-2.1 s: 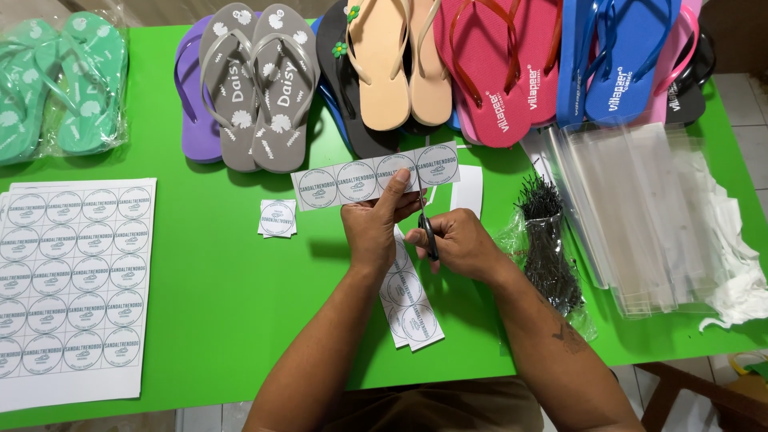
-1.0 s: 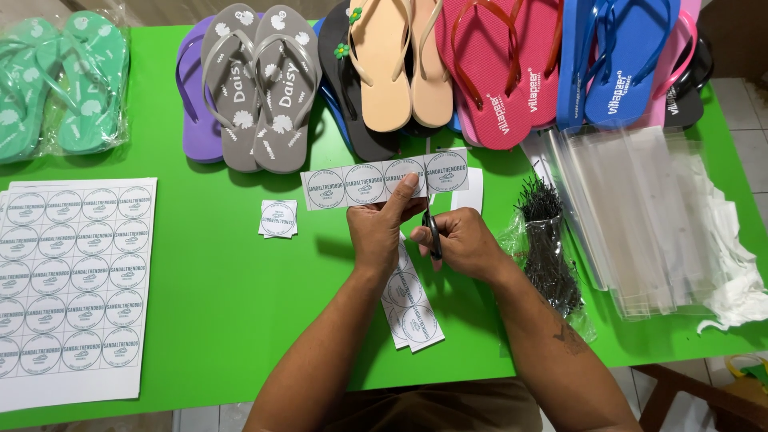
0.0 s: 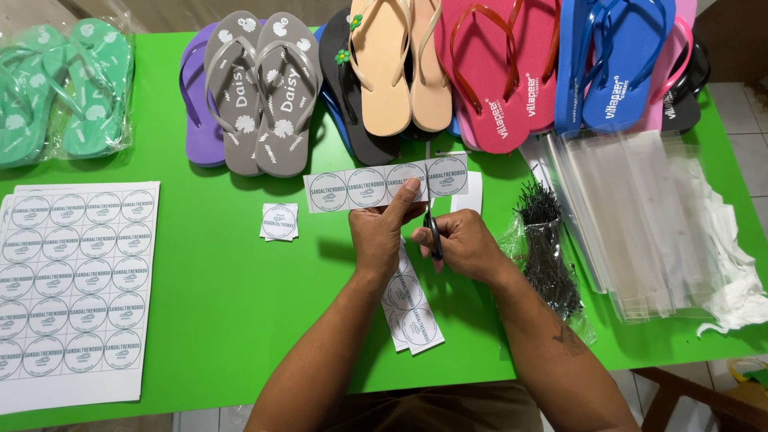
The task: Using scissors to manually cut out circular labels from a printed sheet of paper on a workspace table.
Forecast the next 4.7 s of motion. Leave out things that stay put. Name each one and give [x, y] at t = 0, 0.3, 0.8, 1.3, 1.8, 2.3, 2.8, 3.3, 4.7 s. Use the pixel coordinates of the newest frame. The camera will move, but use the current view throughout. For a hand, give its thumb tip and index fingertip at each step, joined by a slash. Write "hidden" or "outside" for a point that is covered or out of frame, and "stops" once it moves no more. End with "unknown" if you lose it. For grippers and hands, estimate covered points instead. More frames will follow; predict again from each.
black-handled scissors: [432, 223] [433, 221] [433, 221] [436, 220] [437, 219] [435, 218] [433, 218] [419, 236] [489, 194]
strip of printed labels: [386, 184] [387, 185] [387, 184] [392, 187] [389, 188] [390, 188] [386, 189] [326, 178] [441, 163]
single square label: hidden hidden hidden hidden hidden hidden hidden [396, 152] [361, 170]
left hand: [419, 187]/[411, 187] [421, 189]/[412, 187] [420, 190]/[411, 188] [423, 194]/[414, 190] [421, 195]/[412, 191] [420, 195]/[411, 191] [438, 193]/[422, 186] [386, 176]/[373, 167] [351, 174]/[334, 157]
right hand: [408, 230]/[424, 257] [409, 229]/[424, 256] [409, 228]/[425, 257] [414, 226]/[427, 252] [413, 226]/[427, 254] [412, 226]/[427, 254] [411, 229]/[428, 256] [400, 256]/[423, 268] [442, 184]/[455, 185]

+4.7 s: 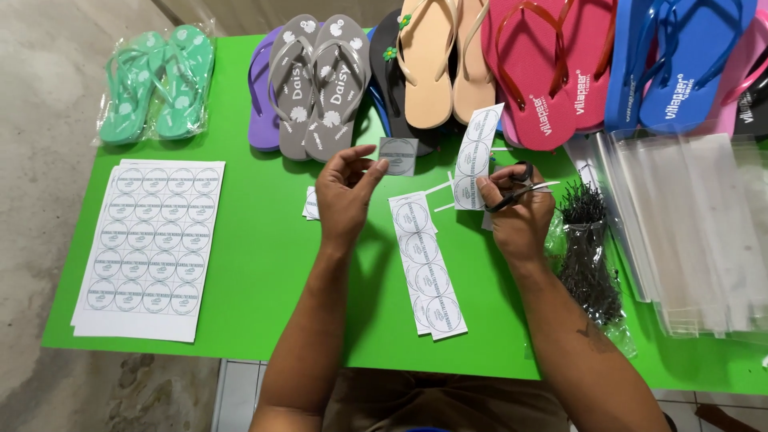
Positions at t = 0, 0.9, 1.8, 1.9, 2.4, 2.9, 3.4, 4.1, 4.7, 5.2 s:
black-handled scissors: [523, 188] [528, 192] [537, 187] [542, 186] [480, 202] [461, 219] stops
strip of printed labels: [476, 156] [484, 157] [432, 168] [435, 167] [397, 149] [431, 166] stops
single square label: [397, 156] hidden [326, 200] stops
left hand: [389, 162]/[375, 145] [360, 191]/[348, 176] [440, 179]/[433, 184] [444, 183]/[437, 189] [410, 165]/[410, 165] [445, 184]/[440, 180] stops
right hand: [476, 176]/[489, 178] [479, 175]/[498, 173] [483, 175]/[508, 161] [486, 174]/[510, 159] [458, 208]/[456, 206] [439, 227]/[460, 256] [440, 222]/[465, 257] [440, 224]/[464, 256] [441, 220]/[452, 253] [441, 220]/[448, 252]

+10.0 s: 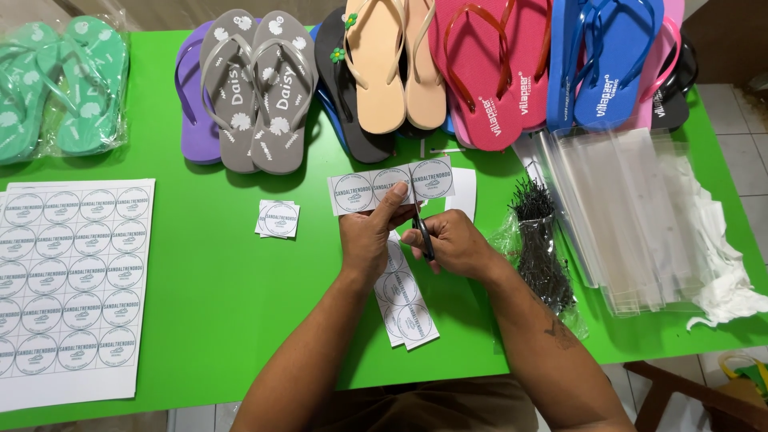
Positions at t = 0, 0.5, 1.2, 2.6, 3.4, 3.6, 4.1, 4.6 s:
black-handled scissors: [420, 221] [419, 220] [421, 221] [406, 240] [504, 197] [515, 194] [494, 189] [474, 190]
strip of printed labels: [390, 186] [389, 187] [385, 192] [333, 185] [453, 153] [470, 144] [457, 153] [428, 172]
single square label: hidden hidden hidden [391, 173] [435, 202] [423, 188] [405, 176] [331, 176]
left hand: [407, 189]/[398, 187] [404, 192]/[396, 189] [413, 195]/[401, 188] [379, 176]/[378, 181] [428, 204]/[415, 181] [413, 195]/[396, 171] [398, 185]/[381, 170] [320, 177]/[309, 168]
right hand: [400, 234]/[417, 260] [399, 234]/[416, 261] [399, 233]/[414, 259] [392, 258]/[421, 274] [456, 174]/[489, 177] [468, 167]/[499, 171] [456, 172]/[480, 171] [436, 187]/[457, 177]

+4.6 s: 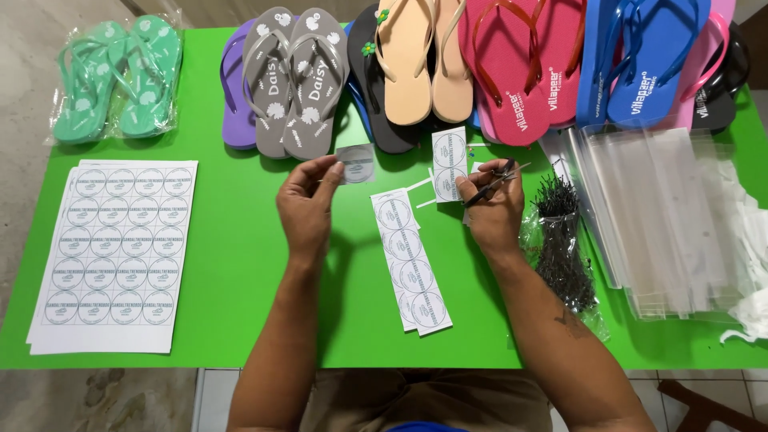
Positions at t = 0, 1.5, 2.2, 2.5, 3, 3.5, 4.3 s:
black-handled scissors: [494, 184] [511, 186] [506, 190] [503, 188] [510, 184] [506, 184] [443, 222]
strip of printed labels: [450, 164] [444, 161] [433, 199] [420, 196] [426, 165] [421, 176] [396, 170]
single square label: [355, 163] [305, 196] stops
left hand: [345, 163]/[336, 155] [390, 188]/[369, 168] [428, 190]/[422, 193] [422, 184]/[415, 184] [434, 186]/[430, 191] [444, 191]/[437, 196] [421, 180]/[412, 168]
right hand: [457, 180]/[478, 171] [467, 171]/[492, 167] [458, 178]/[481, 168] [448, 187]/[475, 171] [461, 181]/[483, 168] [458, 185]/[481, 168] [426, 224]/[434, 253]

